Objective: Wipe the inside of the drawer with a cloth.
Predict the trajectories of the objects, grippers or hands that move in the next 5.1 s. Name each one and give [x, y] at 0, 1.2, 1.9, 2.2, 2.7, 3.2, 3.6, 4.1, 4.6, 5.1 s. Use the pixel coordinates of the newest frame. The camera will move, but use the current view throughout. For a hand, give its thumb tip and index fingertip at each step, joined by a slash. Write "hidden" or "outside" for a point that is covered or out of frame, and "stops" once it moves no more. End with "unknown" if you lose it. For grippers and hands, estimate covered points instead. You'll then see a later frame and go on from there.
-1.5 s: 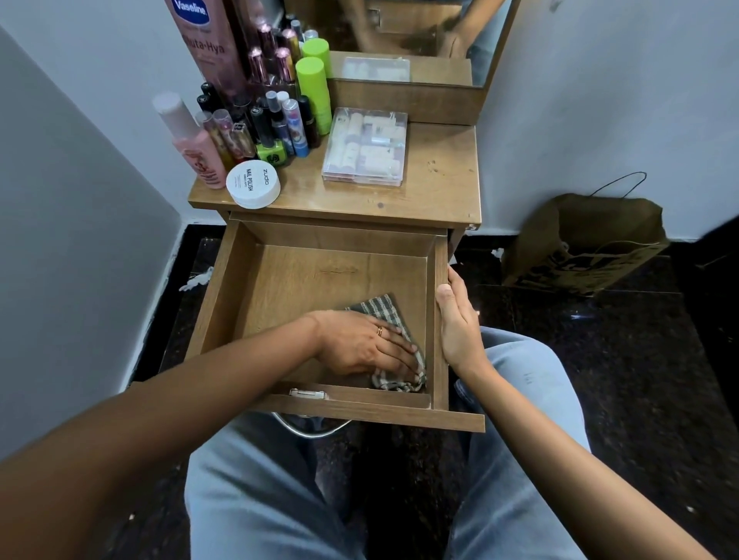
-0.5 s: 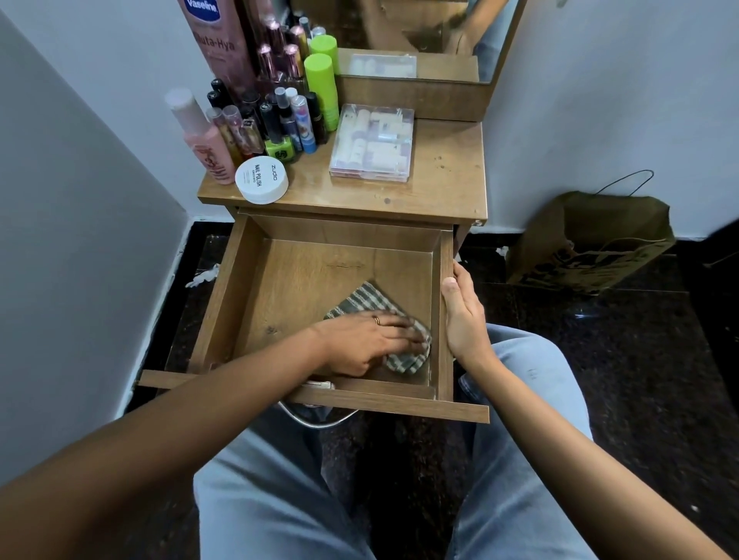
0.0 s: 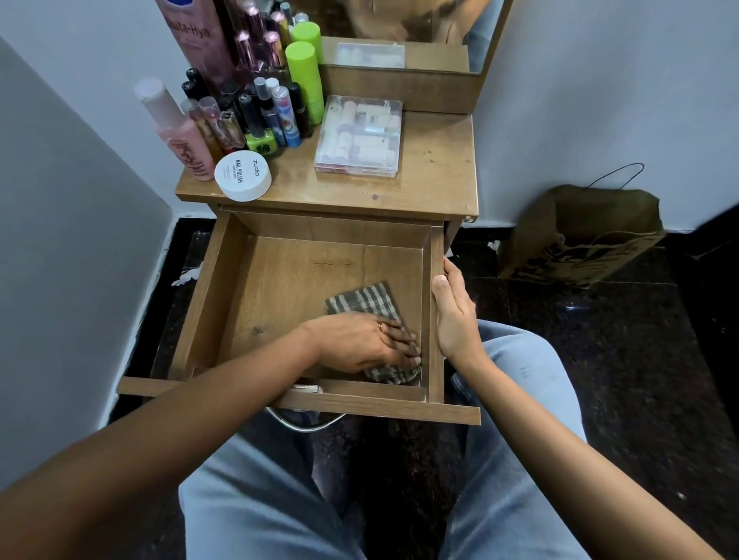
green checked cloth: [374, 329] [379, 330] [388, 331] [386, 332] [372, 299] [385, 333] [383, 333] [371, 292] [368, 303] [370, 302]
left hand: [388, 355]/[416, 361] [377, 363]/[408, 375] [385, 357]/[411, 376] [382, 359]/[411, 375] [379, 326]/[414, 321] [378, 364]/[414, 378] [382, 366]/[413, 372] [392, 315]/[413, 296] [396, 332]/[419, 311] [390, 324]/[416, 310]

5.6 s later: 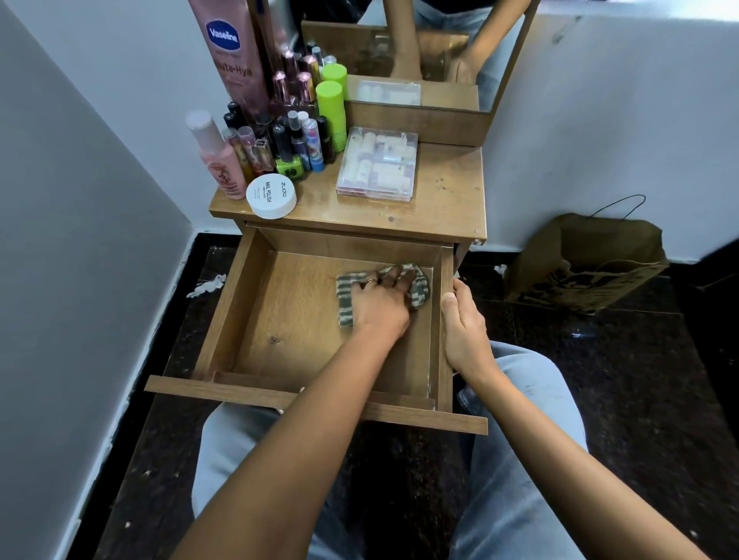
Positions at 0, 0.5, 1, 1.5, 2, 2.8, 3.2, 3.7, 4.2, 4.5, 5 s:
green checked cloth: [381, 293] [346, 300] [375, 301] [389, 295] [288, 290] [300, 322] [336, 331] [352, 324] [356, 324] [427, 219] [443, 177]
left hand: [403, 299]/[407, 267] [320, 290]/[315, 269] [256, 312]/[262, 290] [224, 320]/[217, 292] [205, 320]/[205, 291] [204, 323]/[209, 300] [209, 323]/[211, 299] [217, 319]/[217, 294] stops
right hand: [450, 292]/[440, 276] [386, 294]/[383, 255] [366, 312]/[386, 279] [352, 305]/[402, 270] [249, 323]/[271, 258] [283, 338]/[267, 295] [322, 347]/[300, 306] [343, 321]/[376, 280] [356, 330]/[370, 310] [431, 213]/[456, 207] [460, 173]/[475, 168]

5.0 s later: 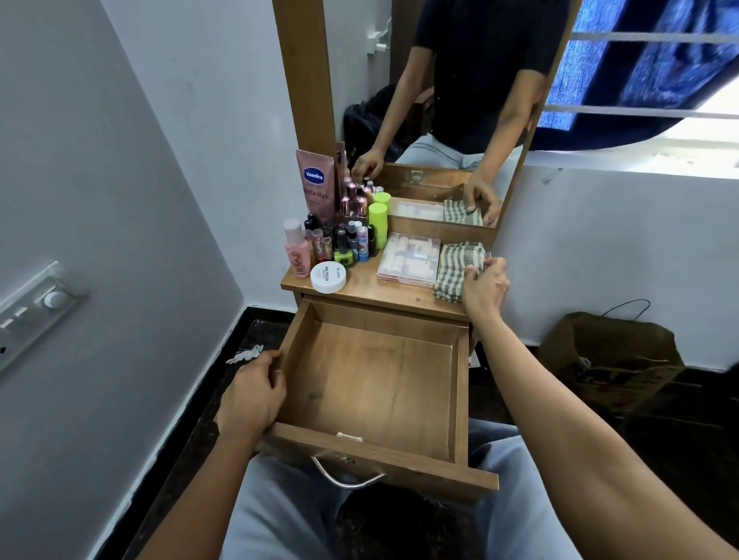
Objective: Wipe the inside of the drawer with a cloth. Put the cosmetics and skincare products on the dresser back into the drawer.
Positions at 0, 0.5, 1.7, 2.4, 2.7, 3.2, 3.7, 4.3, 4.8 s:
clear plastic cosmetics box: [409, 260] [409, 260] [370, 357] [403, 366] [404, 366] [421, 368] stops
pink Vaseline tube: [316, 187] [316, 187] [316, 187] [316, 187] [316, 187] [316, 187] [316, 187] [316, 186] [310, 115]
right hand: [473, 269]/[485, 266] [452, 279]/[457, 268] [379, 365]/[377, 361] [406, 379]/[397, 360] [379, 387]/[372, 357] [399, 388]/[392, 355] [326, 223]/[328, 202] [342, 159]/[335, 157] [344, 79]/[339, 87]

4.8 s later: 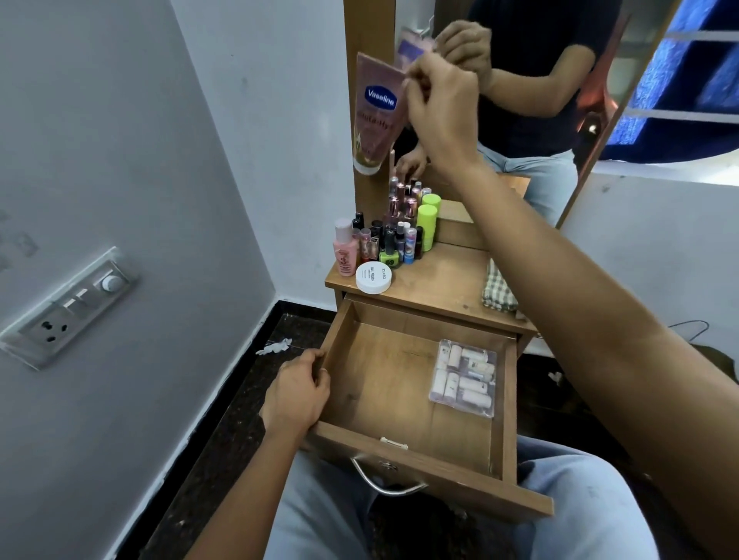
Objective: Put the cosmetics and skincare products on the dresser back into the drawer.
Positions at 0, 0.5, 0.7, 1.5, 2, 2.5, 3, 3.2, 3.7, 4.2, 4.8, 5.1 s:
pink Vaseline tube: [378, 113] [417, 295] [414, 371] [430, 433] stops
pink bottle with pale cap: [345, 249] [345, 249] [345, 249] [345, 249] [345, 249] [343, 252] [383, 305] [402, 346] [407, 370] [417, 369] [421, 364] [421, 364]
right hand: [415, 77]/[408, 85] [411, 231]/[402, 238] [392, 318]/[386, 324] [404, 393]/[386, 391] [378, 277]/[369, 266] [343, 234]/[333, 221] [389, 282]/[392, 265] [406, 326]/[407, 315] [421, 346]/[416, 339] [404, 383]/[405, 366] [406, 372]/[403, 342] [382, 296]/[380, 273]

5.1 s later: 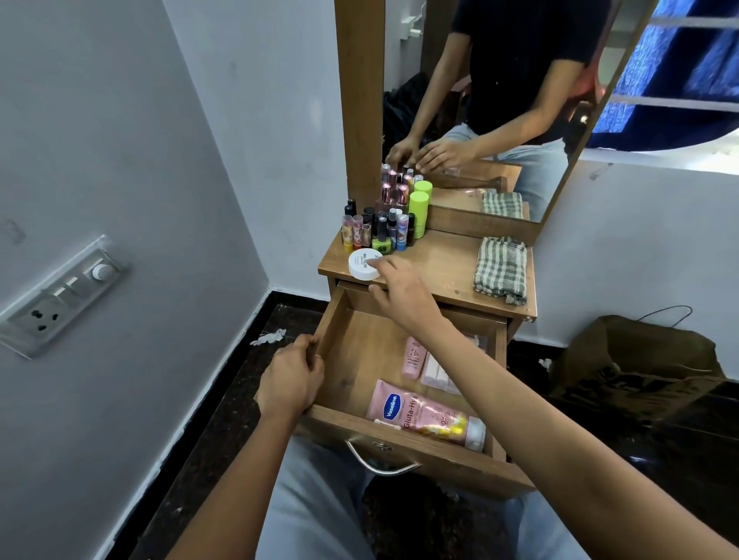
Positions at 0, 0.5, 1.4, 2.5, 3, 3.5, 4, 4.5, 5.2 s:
round white jar: [366, 263] [368, 262] [399, 264] stops
green nail polish with black cap: [382, 239] [382, 239] [382, 239] [351, 301] stops
red-pink lip balm tube: [358, 231] [358, 231] [358, 231] [358, 231] [358, 231] [358, 231] [358, 231] [356, 233] [344, 322]
right hand: [375, 282]/[372, 259] [382, 278]/[388, 267] [389, 270]/[404, 254] [351, 294]/[353, 282] [352, 317]/[352, 296] [362, 314]/[362, 305] [352, 276]/[356, 272] [357, 229]/[362, 220] [345, 319]/[344, 311]

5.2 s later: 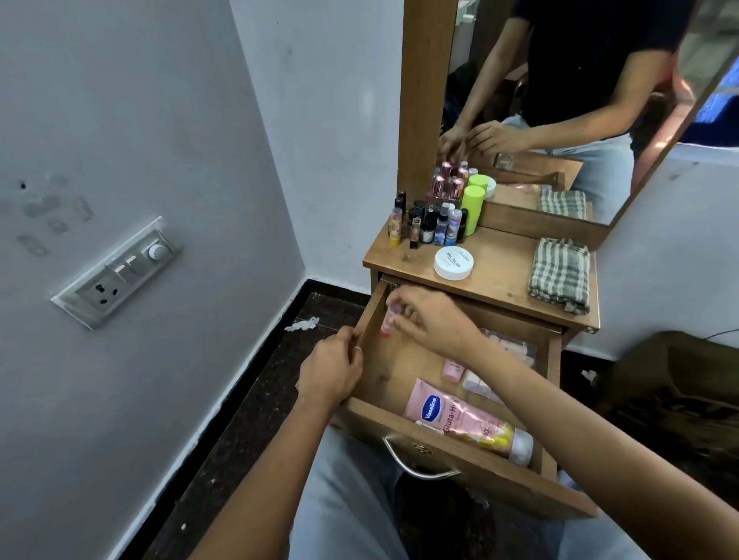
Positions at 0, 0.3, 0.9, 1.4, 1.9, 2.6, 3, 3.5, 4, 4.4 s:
red-pink lip balm tube: [390, 319] [376, 377] [351, 387] stops
yellow lip balm tube: [395, 227] [395, 227] [395, 227] [395, 227] [395, 227] [378, 292] [377, 388] [359, 390] stops
left hand: [356, 341]/[356, 328] [346, 339]/[349, 329] [337, 333]/[336, 330] [336, 331]/[335, 333] [336, 334]/[336, 340] [337, 332]/[337, 340] [337, 331]/[337, 341] stops
right hand: [392, 316]/[390, 307] [378, 378]/[372, 370] [359, 395]/[358, 386] [371, 363]/[363, 356] [401, 214]/[397, 195] [381, 278]/[385, 272] [380, 394]/[372, 384] [372, 397]/[362, 388] [385, 316]/[381, 310] [416, 230]/[418, 217]

